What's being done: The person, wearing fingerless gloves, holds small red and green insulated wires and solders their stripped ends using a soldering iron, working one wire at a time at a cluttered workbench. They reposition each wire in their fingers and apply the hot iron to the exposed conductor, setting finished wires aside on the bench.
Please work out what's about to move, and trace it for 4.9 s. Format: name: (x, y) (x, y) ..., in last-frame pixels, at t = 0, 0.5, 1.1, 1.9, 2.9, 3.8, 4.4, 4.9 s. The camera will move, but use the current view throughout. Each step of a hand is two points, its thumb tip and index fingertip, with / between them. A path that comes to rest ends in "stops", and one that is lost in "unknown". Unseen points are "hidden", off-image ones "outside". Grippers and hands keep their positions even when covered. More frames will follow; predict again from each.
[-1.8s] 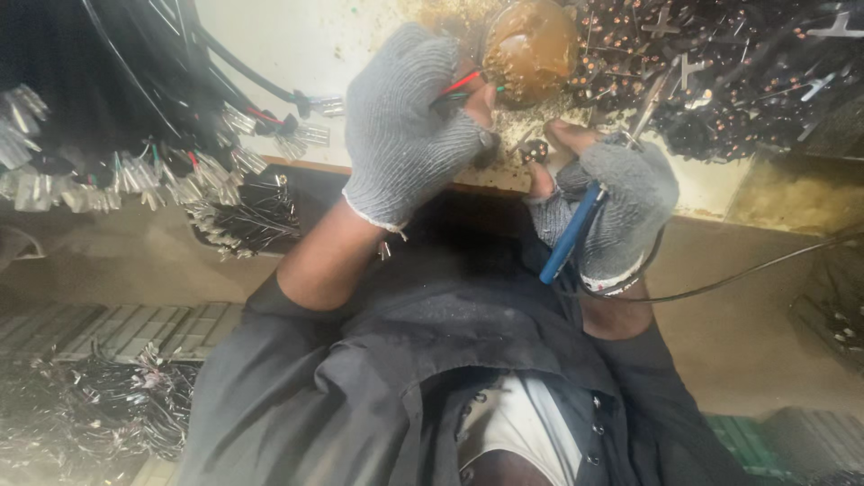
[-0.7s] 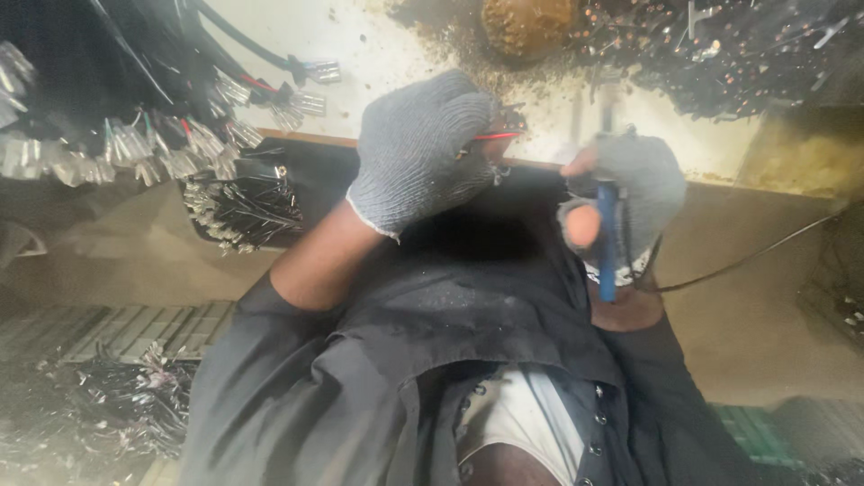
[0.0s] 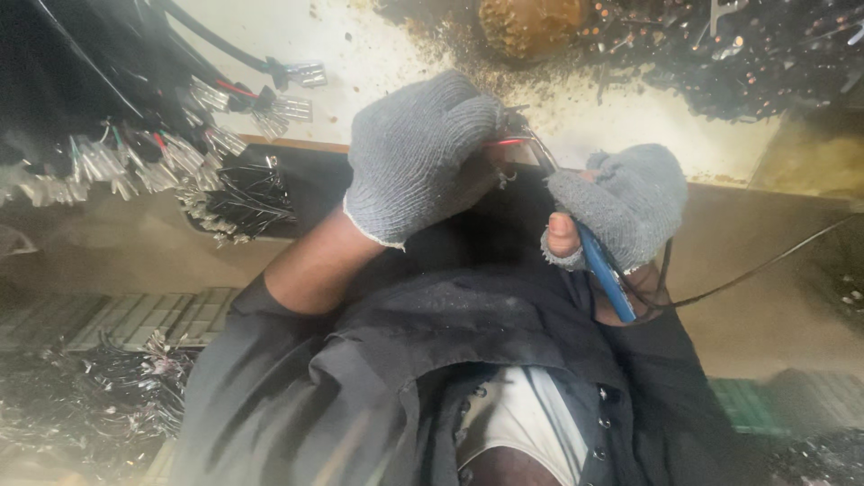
blue-handled soldering iron: (575, 219) (568, 218) (561, 221) (627, 143) (630, 161) (627, 158) (635, 160) (630, 155)
black cable with red and green wires: (499, 143) (517, 138) (510, 141) (510, 141) (514, 167) (500, 163) (440, 26) (440, 84)
small round black connector: (513, 123) (513, 123) (513, 123) (513, 123) (525, 124) (492, 95) hidden hidden
left hand: (491, 156)/(503, 128) (512, 152)/(514, 125) (507, 151)/(512, 127) (502, 147)/(494, 127) (499, 182)/(497, 167) (493, 159)/(463, 159) (461, 34)/(439, 23) (456, 97)/(426, 99)
right hand: (546, 210)/(556, 188) (551, 199)/(554, 214) (540, 204)/(551, 226) (529, 163)/(541, 142) (520, 160)/(542, 151) (523, 175)/(542, 167) (543, 127)/(557, 125) (532, 129)/(548, 121)

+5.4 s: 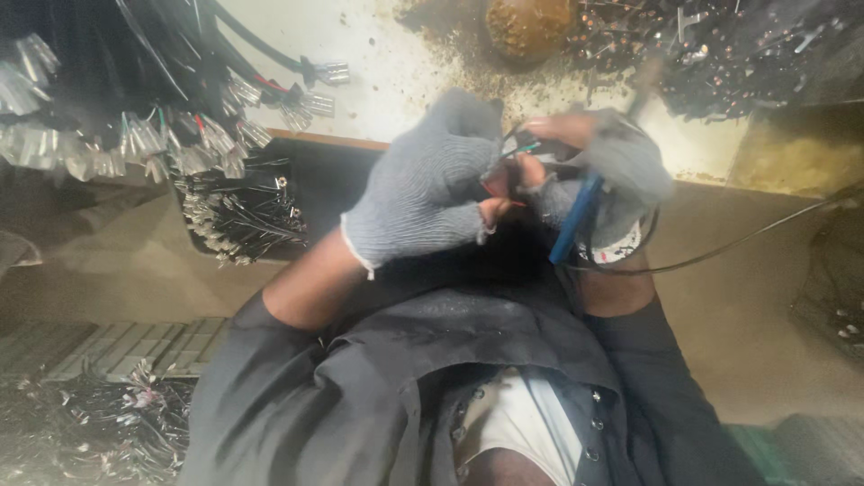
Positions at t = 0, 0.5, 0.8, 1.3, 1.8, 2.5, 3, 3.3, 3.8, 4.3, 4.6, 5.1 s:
blue-handled soldering iron: (601, 165) (567, 152) (563, 155) (557, 156) (556, 162) (537, 220) (550, 219) (530, 222) (541, 216) (541, 223) (549, 232) (545, 229)
black cable with red and green wires: (508, 169) (483, 128) stops
small round black connector: (524, 138) (493, 116) stops
left hand: (505, 217)/(485, 197) (484, 135)/(464, 132) (485, 143)/(467, 133) (513, 152)/(472, 128) (475, 128)/(467, 129) (473, 143)/(476, 122) (474, 144)/(481, 117) (472, 152)/(482, 113) (475, 142)/(482, 112) (477, 125)/(466, 128) (480, 127)/(467, 129) (486, 123)/(469, 127)
right hand: (509, 150)/(532, 130) (502, 140)/(522, 112) (500, 145)/(519, 119) (494, 149)/(518, 128) (506, 164)/(512, 126) (518, 204)/(525, 219) (517, 208)/(521, 217) (518, 216)/(518, 217) (517, 205)/(522, 191) (507, 208)/(511, 191) (513, 211)/(516, 196) (510, 204)/(518, 185)

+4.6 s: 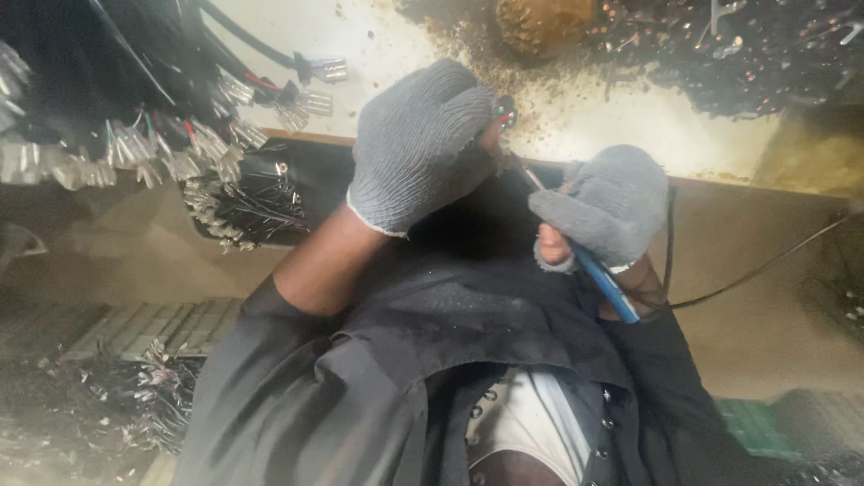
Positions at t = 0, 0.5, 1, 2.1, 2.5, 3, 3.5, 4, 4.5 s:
blue-handled soldering iron: (567, 232) (563, 229) (642, 161) (669, 99) (687, 134) (586, 147) (629, 178) (666, 189) (638, 181)
black cable with red and green wires: hidden hidden hidden hidden hidden hidden (480, 177) (510, 198) (531, 206)
small round black connector: hidden hidden hidden hidden hidden (562, 94) (533, 106) stops
left hand: (495, 119)/(481, 122) (502, 115)/(483, 119) (497, 119)/(484, 121) (515, 76)/(579, 41) (494, 187)/(487, 180) (222, 41)/(152, 21) (432, 204)/(431, 194) (454, 241)/(455, 206) (524, 197)/(510, 197)
right hand: (528, 209)/(533, 195) (526, 202)/(535, 183) (560, 147)/(570, 125) (606, 39)/(656, 36) (592, 84)/(634, 66) (561, 102)/(567, 133) (530, 169)/(540, 152) (550, 185)/(558, 170) (536, 184)/(541, 175)

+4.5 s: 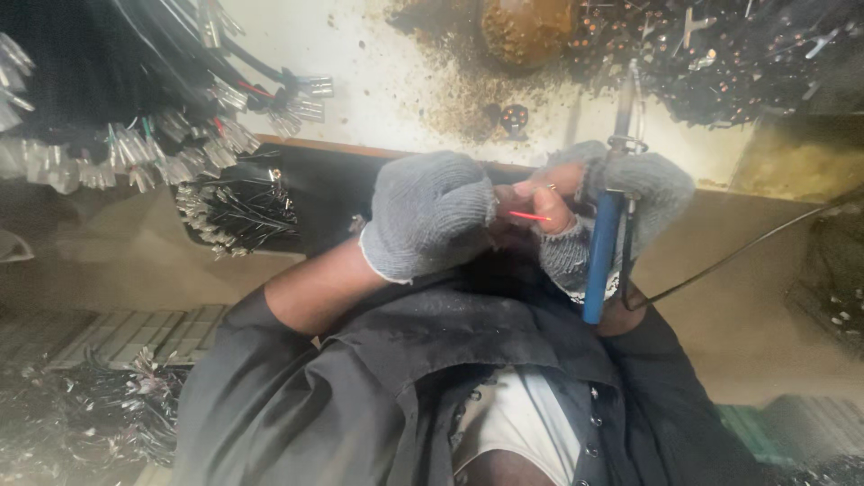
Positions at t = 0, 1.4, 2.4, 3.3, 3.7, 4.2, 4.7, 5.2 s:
blue-handled soldering iron: (614, 189) (551, 157) (559, 226) (539, 231) (543, 229) (591, 154) (625, 172) (604, 178)
black cable with red and green wires: (513, 213) (456, 82) (486, 156) (490, 156) (494, 153) (493, 160) (501, 174) (499, 180)
small round black connector: (514, 117) (499, 124) (489, 125) (489, 125) (489, 125) (489, 125) (495, 124) (502, 122)
left hand: (507, 205)/(493, 205) (470, 81)/(452, 76) (472, 161)/(463, 144) (478, 163)/(461, 144) (474, 153)/(462, 138) (477, 159)/(463, 143) (480, 180)/(478, 164) (481, 181)/(474, 166)
right hand: (518, 192)/(522, 183) (506, 144)/(503, 128) (532, 216)/(536, 207) (513, 222)/(524, 230) (530, 200)/(537, 216) (527, 169)/(548, 154) (542, 178)/(544, 159) (515, 174)/(527, 179)

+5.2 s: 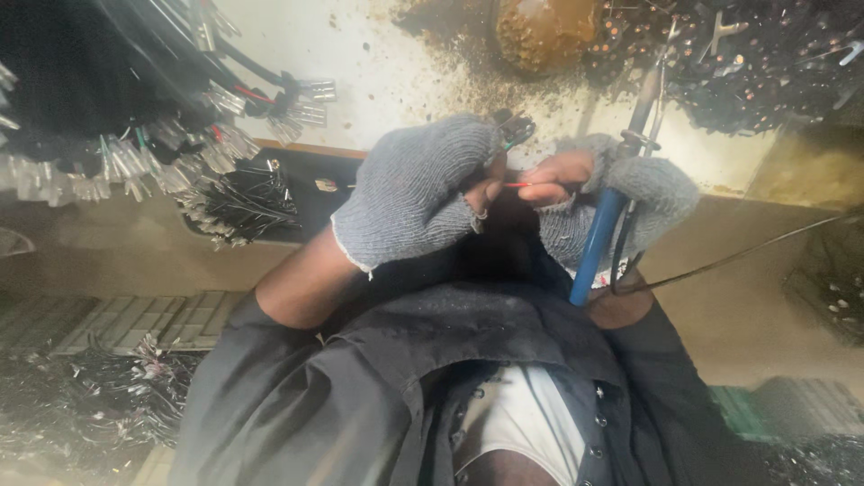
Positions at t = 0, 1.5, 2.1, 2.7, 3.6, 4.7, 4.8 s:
blue-handled soldering iron: (618, 184) (622, 204) (579, 173) (578, 172) (550, 226) (592, 224) (657, 185)
black cable with red and green wires: (510, 185) (478, 193) (501, 136) (504, 133) (510, 134) stops
left hand: (493, 188)/(486, 174) (507, 220)/(483, 208) (492, 158)/(480, 143) (502, 147)/(485, 139) (510, 147)/(495, 128) (496, 140)/(490, 135) (497, 135)/(493, 131)
right hand: (526, 177)/(539, 182) (529, 179)/(563, 142) (529, 140)/(527, 120) (541, 149)/(523, 133) (532, 208)/(535, 220) (557, 189)/(569, 185) (594, 173)/(616, 167)

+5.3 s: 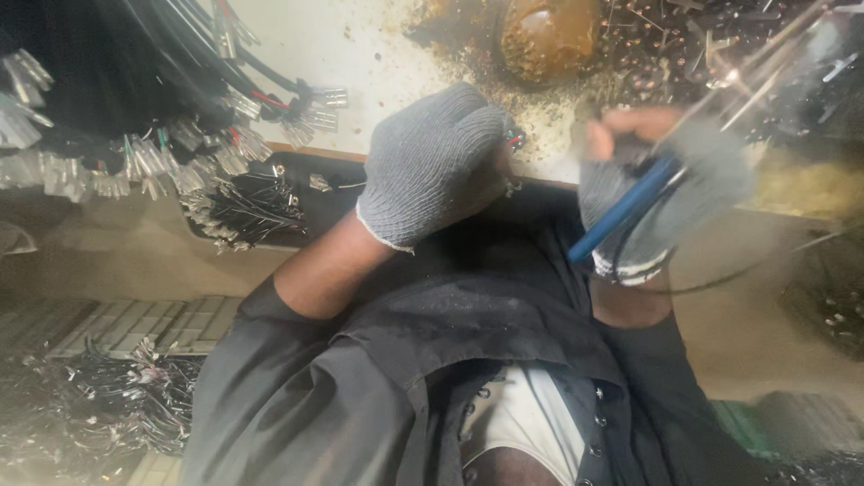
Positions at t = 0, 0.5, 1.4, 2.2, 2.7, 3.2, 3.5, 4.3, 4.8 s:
blue-handled soldering iron: (672, 159) (628, 172) (585, 184) (587, 188) (598, 190) (588, 178) (581, 175) (681, 224) (598, 214)
black cable with red and green wires: (509, 140) (512, 141) (511, 139) (488, 160) (476, 168) hidden hidden hidden hidden
black cable with red and green wires: hidden hidden hidden hidden hidden hidden hidden (521, 203) (471, 226)
small round black connector: (514, 138) (518, 138) (516, 137) (525, 157) (534, 162) hidden hidden hidden hidden
small round black connector: hidden (604, 118) (555, 126) hidden hidden hidden (528, 132) stops
left hand: (497, 139)/(490, 139) (500, 139)/(490, 138) (501, 138)/(486, 140) (509, 169)/(497, 151) (448, 202)/(455, 145) unknown
right hand: (589, 124)/(623, 123) (569, 154)/(571, 150) (546, 152)/(555, 161) (542, 153)/(529, 154) (516, 180)/(549, 144) (562, 152)/(568, 134) (540, 145)/(554, 149) (546, 215)/(565, 199) (504, 225)/(520, 212)

